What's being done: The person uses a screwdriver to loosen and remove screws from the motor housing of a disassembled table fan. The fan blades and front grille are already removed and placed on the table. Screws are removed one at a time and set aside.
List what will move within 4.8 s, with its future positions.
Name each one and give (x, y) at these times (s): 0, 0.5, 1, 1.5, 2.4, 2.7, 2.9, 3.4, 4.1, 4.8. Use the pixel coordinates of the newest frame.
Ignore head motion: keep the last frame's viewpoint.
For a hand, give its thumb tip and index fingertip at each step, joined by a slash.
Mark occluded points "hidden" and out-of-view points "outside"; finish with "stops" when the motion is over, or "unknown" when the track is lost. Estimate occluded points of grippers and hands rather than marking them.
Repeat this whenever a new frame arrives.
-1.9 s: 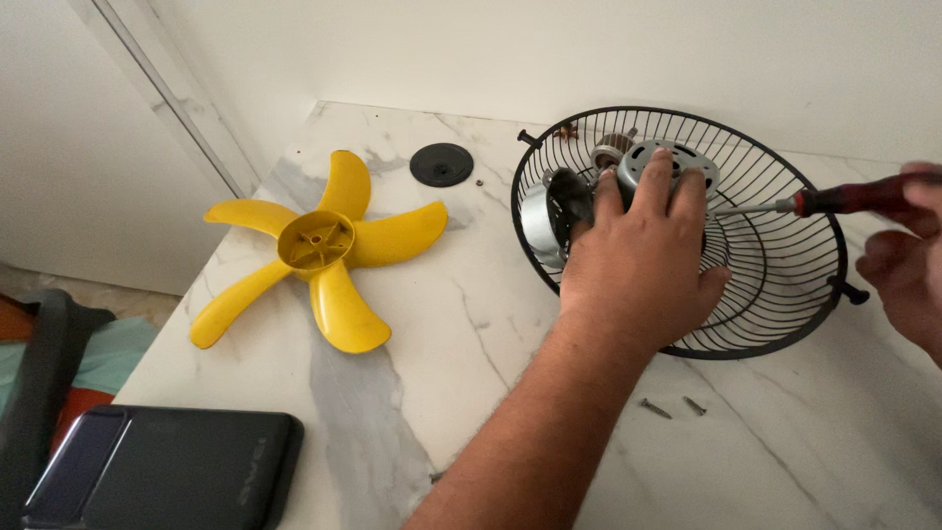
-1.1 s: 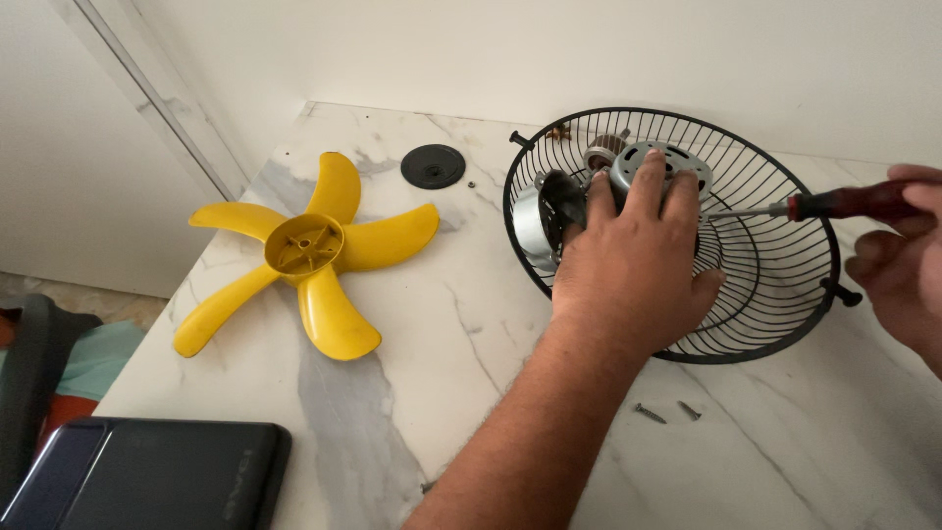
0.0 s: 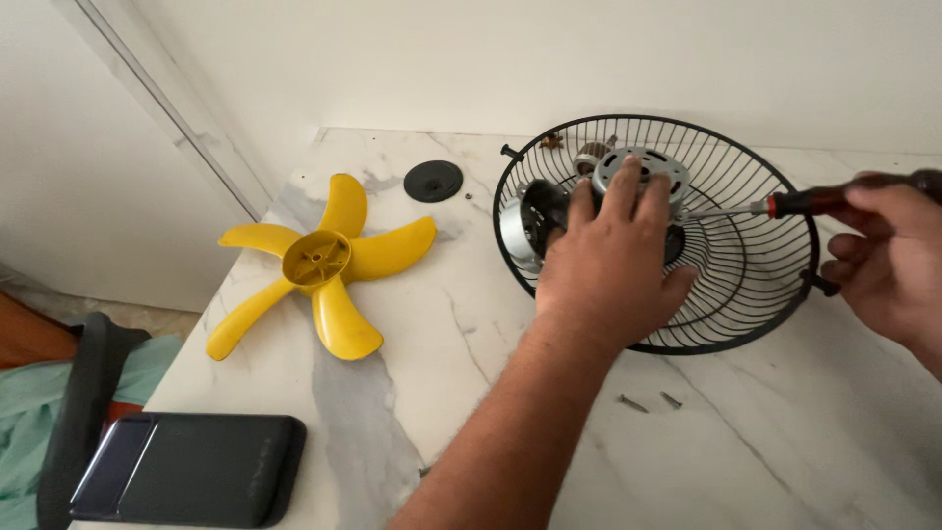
right hand: (852, 195)/(845, 202) (899, 186)/(861, 184) (879, 184)/(861, 202) (874, 178)/(859, 206) (903, 181)/(875, 190) (899, 172)/(877, 197) (876, 205)/(879, 170) (873, 196)/(871, 180) (892, 188)/(878, 177) (899, 172)/(868, 196)

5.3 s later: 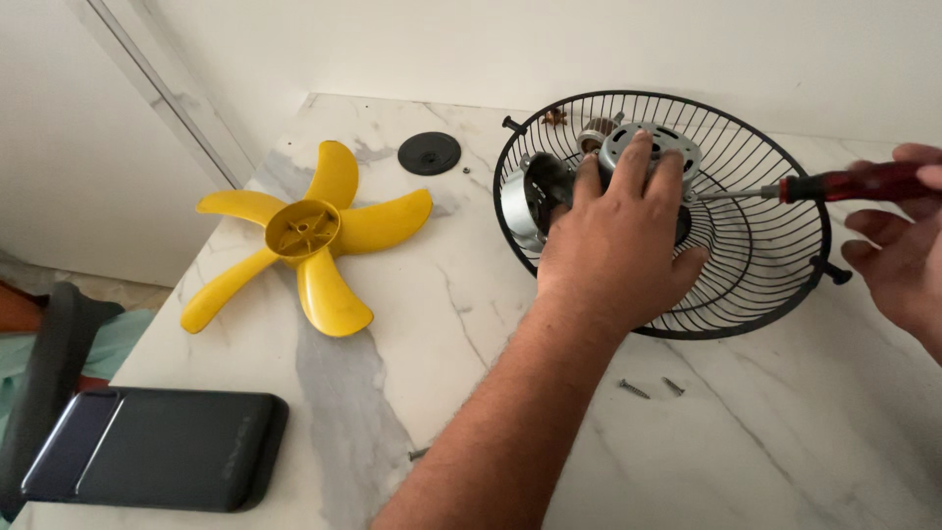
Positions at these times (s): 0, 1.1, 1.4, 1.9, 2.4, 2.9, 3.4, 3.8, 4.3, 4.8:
red and black screwdriver: (814, 187) (814, 188) (816, 190) (815, 192) (814, 187) (815, 180) (818, 177) (824, 168) (807, 134) (811, 132)
right hand: (915, 168)/(893, 164) (909, 172)/(884, 187) (919, 160)/(882, 191) (931, 165)/(911, 168) (905, 160)/(882, 159) (902, 177)/(896, 150) (890, 179)/(900, 147) (893, 171)/(905, 134) (850, 116)/(871, 69) (847, 100)/(870, 76)

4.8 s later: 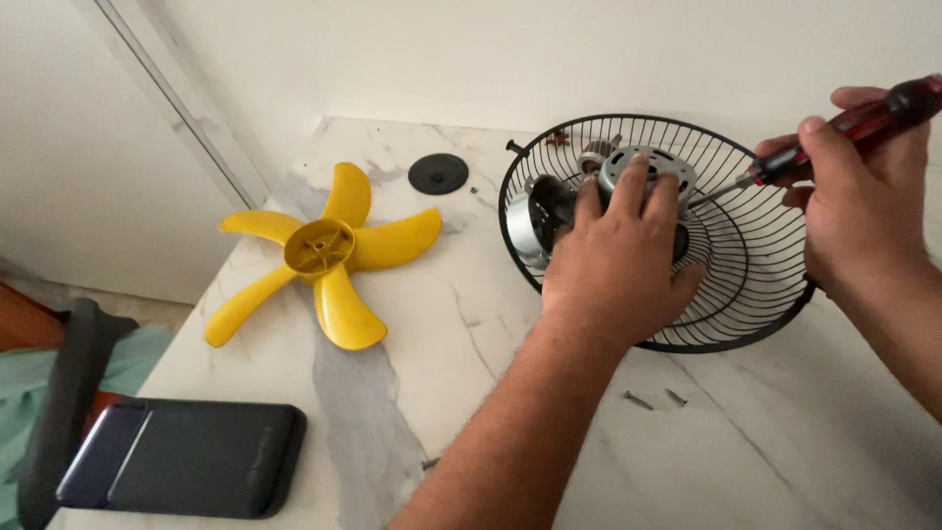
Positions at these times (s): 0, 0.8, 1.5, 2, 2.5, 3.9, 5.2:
right hand: (820, 129)/(840, 108) (816, 142)/(844, 117) (798, 133)/(835, 109) (804, 140)/(833, 104) (805, 152)/(833, 103) (786, 133)/(824, 116) (796, 145)/(822, 106)

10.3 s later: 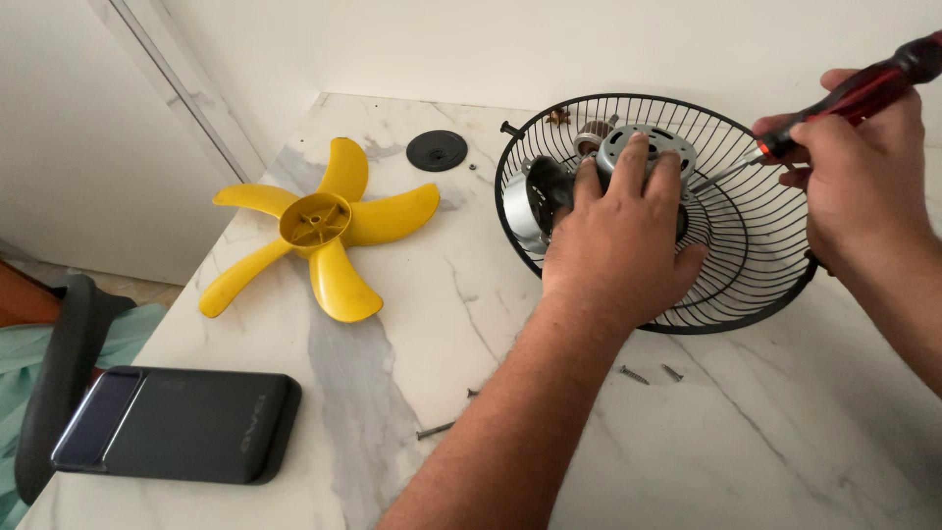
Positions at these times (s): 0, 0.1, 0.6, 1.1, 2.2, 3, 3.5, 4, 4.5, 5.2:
black wire fan grille with motor: (656, 213) (657, 213) (660, 213) (670, 200) (667, 199) (664, 200) (664, 199) (659, 198) stops
left hand: (694, 252)/(664, 153) (694, 252)/(663, 155) (696, 254)/(670, 155) (683, 243)/(678, 143) (683, 241)/(674, 142) (681, 244)/(676, 140) (687, 232)/(672, 140) (675, 155)/(663, 129) (666, 140)/(665, 120) (662, 145)/(655, 126)

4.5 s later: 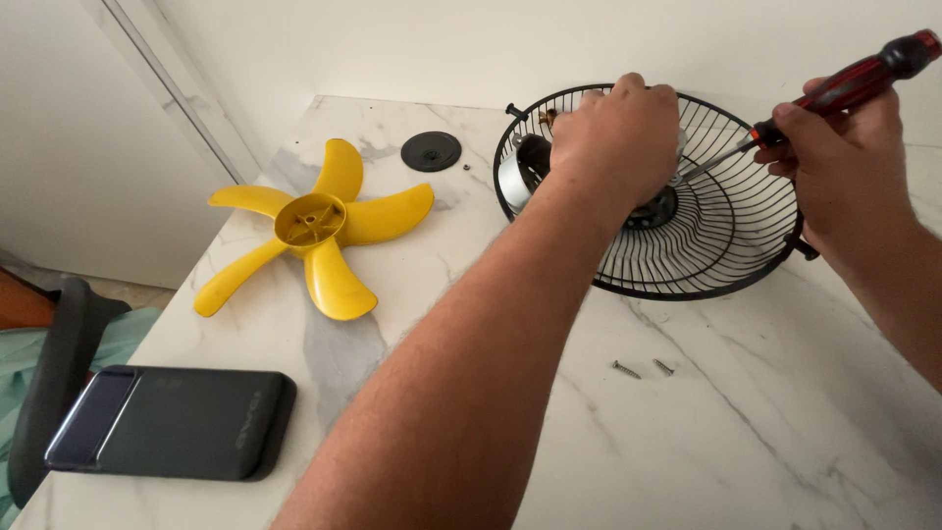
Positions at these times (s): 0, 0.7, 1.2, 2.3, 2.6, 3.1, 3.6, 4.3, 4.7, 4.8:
red and black screwdriver: (784, 122) (795, 116) (837, 90) (827, 93) (827, 94) (826, 94) (834, 94) (829, 97) stops
left hand: (655, 134)/(654, 115) (651, 139)/(645, 121) (663, 138)/(645, 116) (668, 139)/(648, 124) (668, 140)/(646, 121) (669, 140)/(648, 117) (676, 157)/(656, 122) stops
right hand: (788, 116)/(825, 93) (807, 110)/(840, 88) (883, 94)/(857, 92) (872, 93)/(885, 64) (870, 93)/(882, 63) (868, 97)/(884, 64) (880, 96)/(884, 71) (872, 94)/(887, 59) (861, 93)/(866, 74) (863, 87)/(842, 88)

